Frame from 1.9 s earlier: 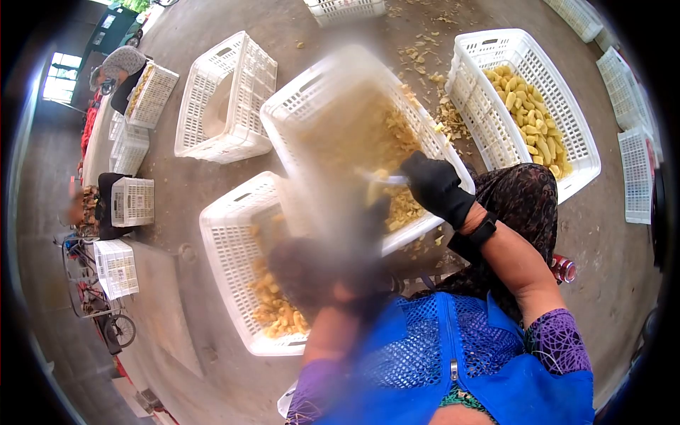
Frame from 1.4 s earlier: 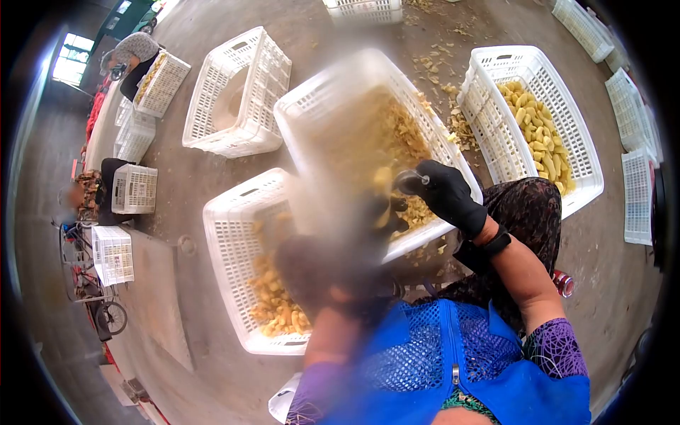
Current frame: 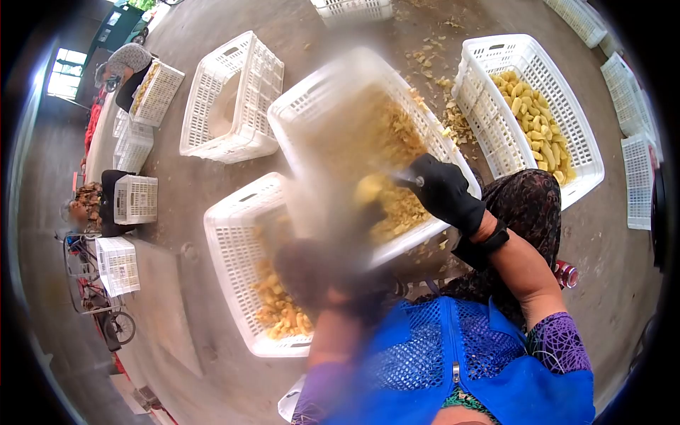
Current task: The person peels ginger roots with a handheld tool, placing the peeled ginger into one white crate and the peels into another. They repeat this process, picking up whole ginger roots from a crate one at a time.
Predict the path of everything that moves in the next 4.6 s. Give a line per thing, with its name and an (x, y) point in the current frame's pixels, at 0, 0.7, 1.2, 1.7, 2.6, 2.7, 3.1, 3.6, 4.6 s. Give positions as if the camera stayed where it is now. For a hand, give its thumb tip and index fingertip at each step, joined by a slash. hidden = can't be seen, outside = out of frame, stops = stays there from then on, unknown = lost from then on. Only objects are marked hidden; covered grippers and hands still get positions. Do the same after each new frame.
metal peeler with curved blade: (405, 177) (402, 196) (402, 197) (405, 176) (399, 183) (400, 182) (405, 172) (411, 178) (408, 186)
yellow ginger root: (370, 189) (388, 190) (390, 190) (372, 188) (389, 201) (390, 202) (385, 196) (383, 188) (389, 194)
left hand: (414, 229)/(387, 197) (437, 242)/(403, 200) (423, 231)/(403, 199) (386, 209)/(384, 194) (410, 221)/(396, 198) (409, 219)/(393, 196) (384, 212)/(377, 192) (402, 220)/(399, 196) (392, 217)/(385, 193)
right hand: (409, 179)/(413, 176) (409, 191)/(407, 185) (410, 194)/(409, 187) (401, 182)/(411, 174) (421, 172)/(418, 171) (419, 172)/(418, 170) (417, 169)/(419, 166) (405, 187)/(415, 175) (419, 181)/(422, 177)

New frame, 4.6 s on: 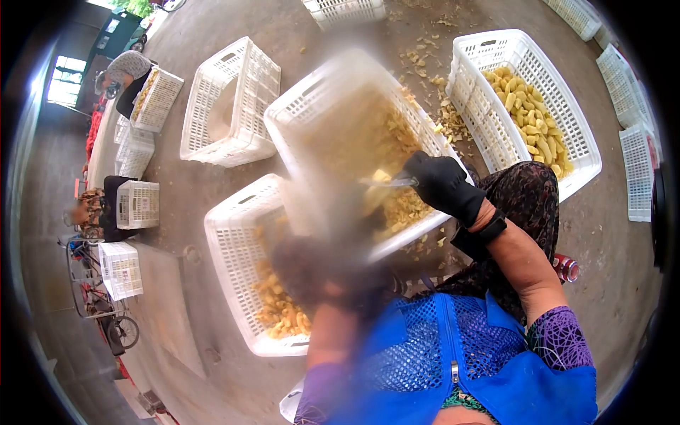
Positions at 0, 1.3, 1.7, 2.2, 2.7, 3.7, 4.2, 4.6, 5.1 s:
metal peeler with curved blade: (399, 182) (399, 183) (408, 163) (404, 192) (406, 186) (400, 183) (398, 185) (399, 181) (406, 174)
yellow ginger root: (377, 188) (360, 173) (355, 173) (367, 182) (375, 182) (370, 178) (366, 177) (364, 181) (360, 180)
left hand: (381, 211)/(374, 187) (369, 194)/(368, 178) (364, 199)/(359, 189) (386, 201)/(378, 193) (388, 213)/(369, 191) (378, 209)/(372, 192) (384, 215)/(382, 198) (412, 212)/(402, 180) (399, 230)/(377, 204)

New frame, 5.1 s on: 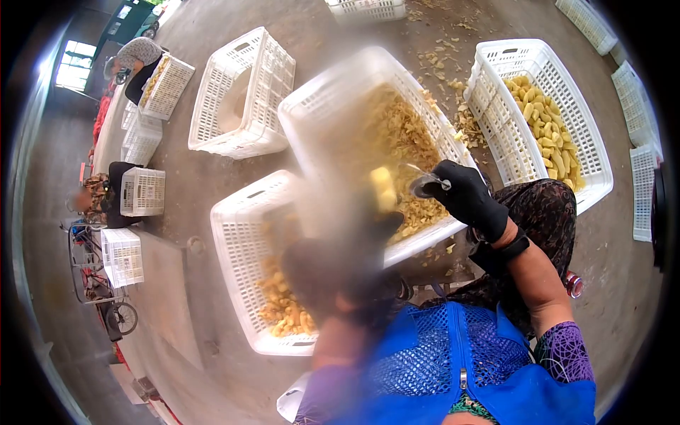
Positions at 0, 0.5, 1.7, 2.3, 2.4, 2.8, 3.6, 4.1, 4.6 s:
metal peeler with curved blade: (427, 183) (432, 199) (430, 191) (420, 195) (418, 195) (428, 178) (414, 192) (423, 170) (417, 188)
yellow ginger root: (384, 188) (397, 191) (384, 192) (374, 193) (372, 194) (364, 181) (386, 178) (383, 188) (377, 181)
left hand: (421, 244)/(398, 214) (429, 259)/(397, 216) (400, 224)/(384, 200) (392, 218)/(378, 194) (391, 220)/(374, 194) (392, 221)/(366, 185) (409, 215)/(391, 189) (370, 218)/(362, 202) (405, 221)/(390, 190)
right hand: (428, 186)/(435, 179) (427, 204)/(435, 196) (438, 188)/(440, 183) (439, 187)/(438, 184) (439, 186)/(438, 182) (427, 181)/(438, 179) (430, 187)/(430, 183) (436, 170)/(440, 169) (418, 187)/(425, 181)

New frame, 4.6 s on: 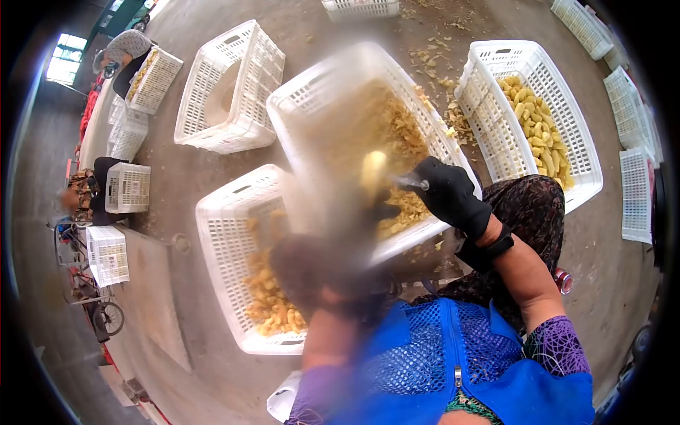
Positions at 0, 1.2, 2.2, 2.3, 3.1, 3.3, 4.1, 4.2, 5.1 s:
metal peeler with curved blade: (410, 183) (425, 157) (424, 167) (416, 181) (403, 187) (412, 167) (445, 133) (441, 136) (429, 137)
yellow ginger root: (373, 173) (378, 182) (374, 177) (381, 178) (389, 180) (382, 184) (413, 185) (411, 189) (383, 181)
left hand: (402, 215)/(386, 183) (402, 224)/(389, 196) (396, 212)/(384, 190) (399, 210)/(387, 190) (410, 216)/(397, 193) (409, 218)/(397, 196) (432, 202)/(419, 179) (426, 206)/(414, 184) (390, 182)/(398, 180)
right hand: (411, 182)/(419, 176) (422, 167)/(421, 161) (425, 165)/(432, 164) (421, 177)/(425, 174) (423, 177)/(419, 173) (424, 167)/(428, 164) (427, 153)/(429, 161) (429, 155)/(429, 166) (416, 150)/(414, 156)

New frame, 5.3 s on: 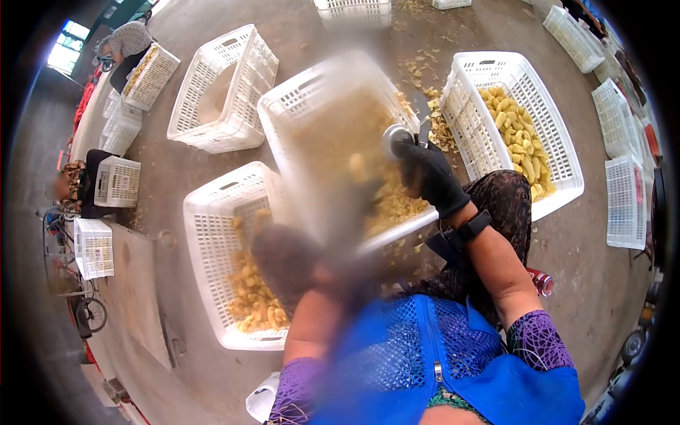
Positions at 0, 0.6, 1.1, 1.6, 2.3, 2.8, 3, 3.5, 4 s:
metal peeler with curved blade: (407, 138) (389, 158) (407, 135) (405, 143) (402, 145) (412, 136) (401, 143) (387, 157) (394, 149)
yellow ginger root: (359, 168) (366, 171) (372, 175) (373, 173) (369, 175) (364, 179) (369, 178) (367, 182) (374, 191)
left hand: (363, 172)/(375, 173) (377, 205)/(376, 204) (385, 191)/(384, 174) (373, 185)/(378, 175) (365, 187)/(372, 181) (362, 191)/(367, 186) (353, 186)/(367, 181) (368, 192)/(365, 187) (375, 192)/(375, 181)
right hand: (394, 151)/(395, 156) (384, 165)/(380, 162) (422, 144)/(406, 130) (401, 155)/(396, 158) (397, 151)/(396, 158) (408, 137)/(407, 135) (397, 150)/(394, 149) (384, 157)/(382, 148) (393, 151)/(383, 153)

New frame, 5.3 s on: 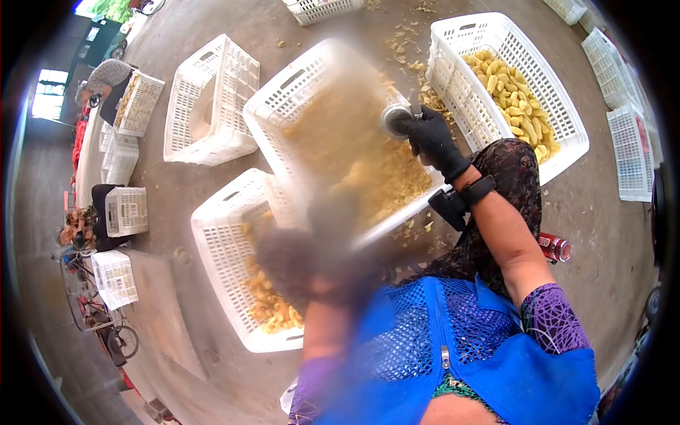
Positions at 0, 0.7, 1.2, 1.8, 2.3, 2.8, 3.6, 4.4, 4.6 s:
metal peeler with curved blade: (403, 116) (395, 125) (374, 155) (372, 155) (382, 143) (398, 124) (404, 113) (393, 130) (394, 129)
yellow ginger root: (355, 178) (352, 178) (354, 177) (352, 175) (346, 169) (353, 170) (367, 172) (381, 176) (382, 169)
left hand: (352, 187)/(351, 186) (350, 186)/(351, 186) (355, 192)/(352, 184) (353, 186)/(357, 175) (348, 184)/(352, 171) (359, 188)/(360, 177) (371, 195)/(370, 190) (375, 187)/(374, 183) (377, 189)/(377, 184)
right hand: (392, 123)/(395, 119) (392, 129)/(392, 132) (372, 159)/(368, 155) (370, 153)/(366, 148) (379, 148)/(374, 139) (390, 125)/(391, 123) (397, 112)/(397, 110) (390, 130)/(384, 148) (393, 133)/(388, 148)

